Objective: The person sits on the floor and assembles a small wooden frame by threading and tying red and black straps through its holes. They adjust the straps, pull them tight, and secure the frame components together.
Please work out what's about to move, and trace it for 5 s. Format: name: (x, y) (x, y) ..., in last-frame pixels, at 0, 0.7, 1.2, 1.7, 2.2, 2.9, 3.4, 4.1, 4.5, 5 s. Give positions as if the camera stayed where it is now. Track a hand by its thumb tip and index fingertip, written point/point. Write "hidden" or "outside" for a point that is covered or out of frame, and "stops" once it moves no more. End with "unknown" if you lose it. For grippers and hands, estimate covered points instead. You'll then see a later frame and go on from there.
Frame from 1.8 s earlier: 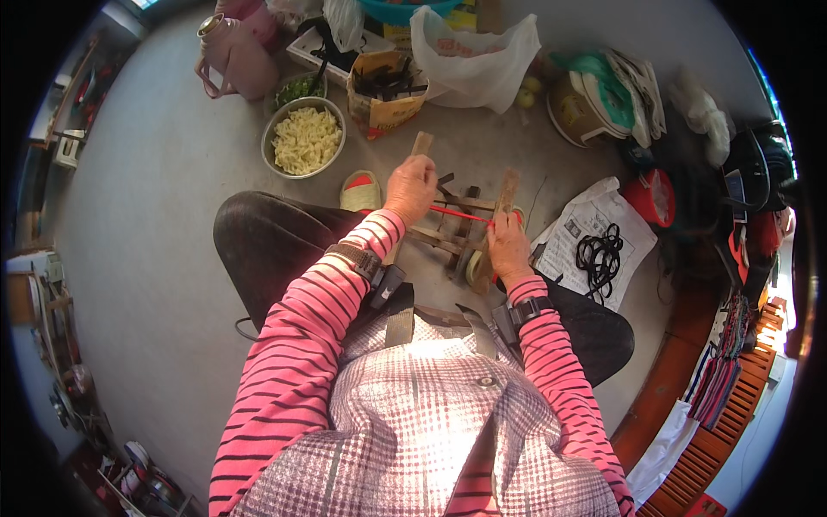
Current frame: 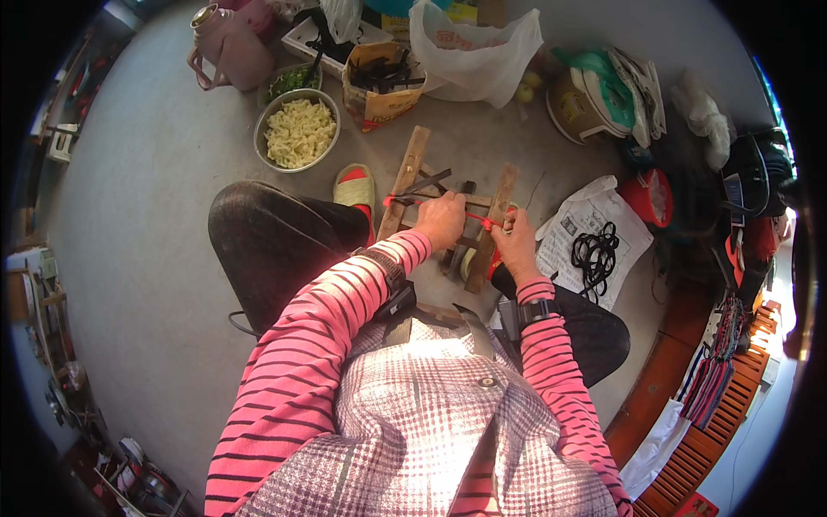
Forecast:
red strap: (476, 217) (473, 217) (454, 210) (454, 202) (453, 207) (453, 208) (452, 206) (452, 206) stops
left hand: (457, 215)/(456, 207) (456, 214)/(455, 209) (404, 189)/(392, 176) (410, 208)/(391, 202) (405, 208)/(385, 202) (403, 210)/(382, 202) (402, 209)/(381, 202) (402, 206)/(381, 200) (402, 205)/(381, 197) (403, 201)/(379, 192)
right hand: (494, 223)/(509, 218) (471, 239)/(500, 231) (472, 234)/(502, 226) (481, 224)/(505, 223) (481, 225)/(500, 228) (479, 227)/(499, 229) (479, 228)/(499, 229) (479, 227)/(499, 229) (479, 225)/(499, 226) (478, 219)/(502, 222)

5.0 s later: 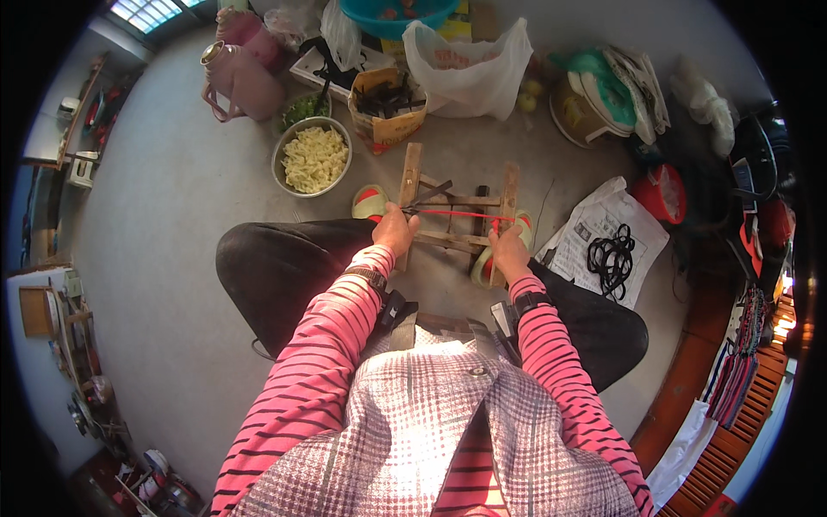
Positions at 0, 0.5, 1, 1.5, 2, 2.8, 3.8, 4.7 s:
red strap: (463, 215) (463, 215) (458, 214) (449, 218) (449, 218) (454, 217) (452, 213) (425, 207)
short black strap: (426, 196) (428, 197) (428, 198) (427, 201) (429, 201) (444, 207) (445, 202) (435, 208)
left hand: (415, 219)/(393, 212) (417, 221)/(399, 214) (412, 218)/(404, 217) (403, 216)/(401, 216) (416, 226)/(417, 223) (433, 227)/(432, 224) (433, 224)/(429, 222) (421, 212)/(421, 208)
right hand: (489, 232)/(513, 233) (491, 232)/(515, 231) (494, 227)/(509, 213) (465, 226)/(469, 220) (466, 223)/(472, 222) (458, 222)/(462, 226) (461, 217)/(464, 218) (445, 207)/(446, 201)

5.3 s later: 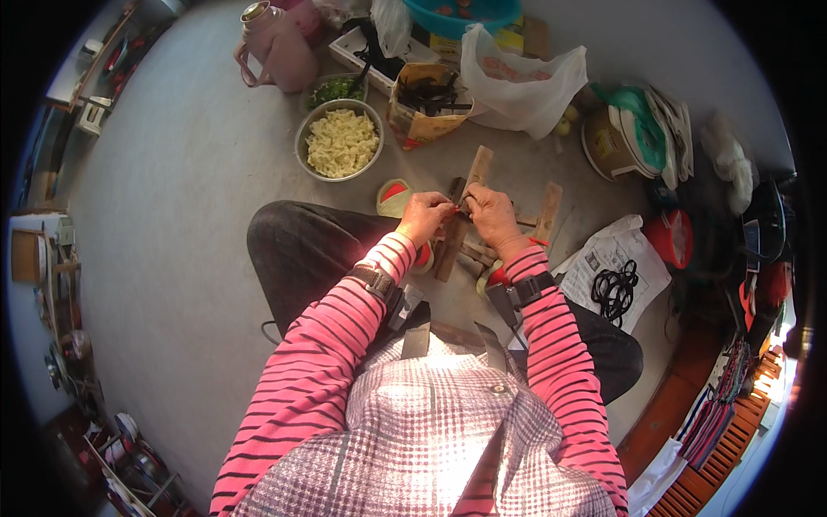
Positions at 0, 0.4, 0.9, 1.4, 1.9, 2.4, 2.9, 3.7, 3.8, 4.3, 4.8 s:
red strap: (459, 211) (460, 211) (533, 240) (530, 239) (529, 238) (530, 238) hidden hidden hidden (453, 207) (456, 209)
right hand: (465, 199)/(468, 200) (465, 199)/(467, 200) (475, 213)/(470, 199) (465, 217)/(465, 212) (462, 215)/(467, 212) stops

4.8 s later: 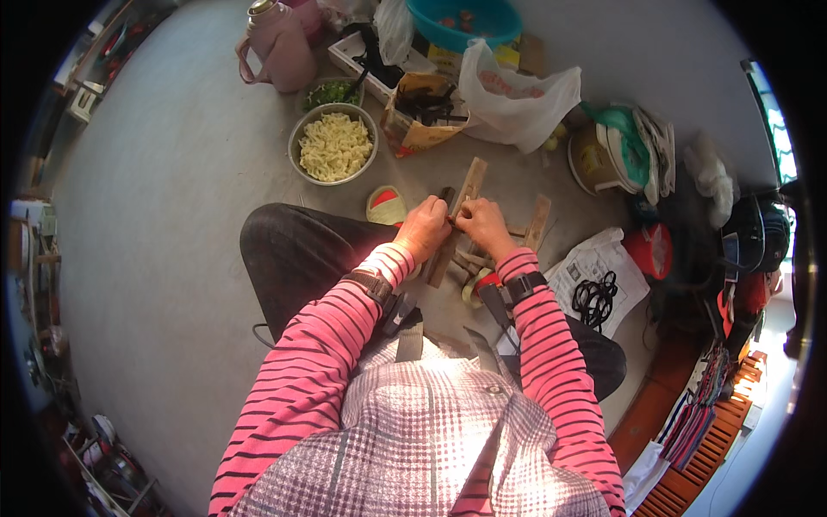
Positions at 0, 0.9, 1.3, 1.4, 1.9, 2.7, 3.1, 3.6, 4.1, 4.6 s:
red strap: (449, 217) (455, 220) (452, 220) (453, 219) (458, 214) (456, 211) (455, 214) (465, 210) (471, 229) (473, 233)
short black strap: (454, 220) (460, 219) (461, 218) (458, 218) (451, 222) (445, 217) (446, 210) (458, 222) (463, 223) (479, 220)
right hand: (459, 219)/(462, 218) (456, 223)/(460, 221) (459, 222)/(466, 222) (458, 223)/(464, 221) (457, 219)/(465, 220) (463, 205)/(463, 214) (458, 225)/(466, 222) (471, 210)/(478, 213) (504, 213)/(492, 224) (485, 245)/(487, 249)

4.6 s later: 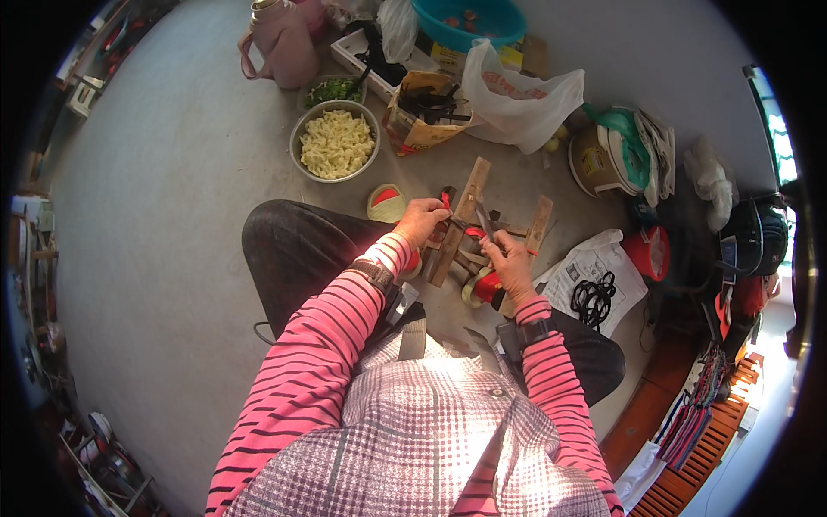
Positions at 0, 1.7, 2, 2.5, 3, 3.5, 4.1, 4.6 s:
red strap: (474, 233) (484, 231) (474, 227) (426, 188) (432, 183) (448, 186) (447, 185) (470, 192)
short black strap: (481, 220) (443, 194) (428, 204) (446, 185) (448, 202) (444, 215) (444, 215) (455, 214)
left hand: (448, 212)/(451, 215) (436, 195)/(440, 201) (432, 196)/(436, 202) (440, 192)/(438, 203) (443, 189)/(442, 200) (436, 198)/(438, 206) (444, 195)/(444, 201) (460, 204)/(457, 211)
right hand: (487, 244)/(488, 248) (467, 170)/(463, 174) (463, 202)/(459, 197) (448, 213)/(452, 205) (449, 211)/(454, 210) (448, 207)/(453, 209) (449, 209)/(452, 206) (462, 219)/(467, 212)

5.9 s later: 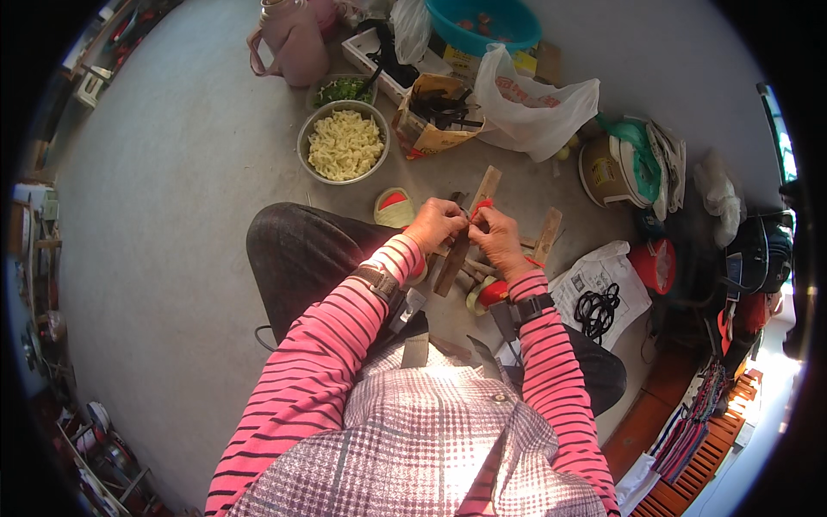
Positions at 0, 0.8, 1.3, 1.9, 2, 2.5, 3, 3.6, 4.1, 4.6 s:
red strap: (481, 208) (476, 206) (478, 203) (484, 210) (482, 211) (485, 234) (488, 236) (534, 264) (479, 237) (471, 240)
short black strap: (463, 220) (462, 229) (463, 225) (459, 229) (458, 229) (438, 201) (420, 187) (474, 188) (492, 207) (487, 212)
left hand: (466, 221)/(464, 223) (462, 219)/(462, 224) (464, 211)/(463, 219) (457, 206)/(457, 216) (456, 206)/(455, 216) (441, 195)/(444, 204) (434, 196)/(435, 202) (465, 218)/(468, 216) (464, 246)/(450, 221) (458, 240)/(453, 227)
right hand: (472, 227)/(477, 226) (468, 226)/(471, 226) (470, 214)/(473, 221) (478, 215)/(468, 217) (477, 216)/(467, 218) (503, 226)/(499, 226) (505, 250)/(508, 242) (478, 208)/(480, 209) (499, 211)/(484, 224) (489, 224)/(478, 245)

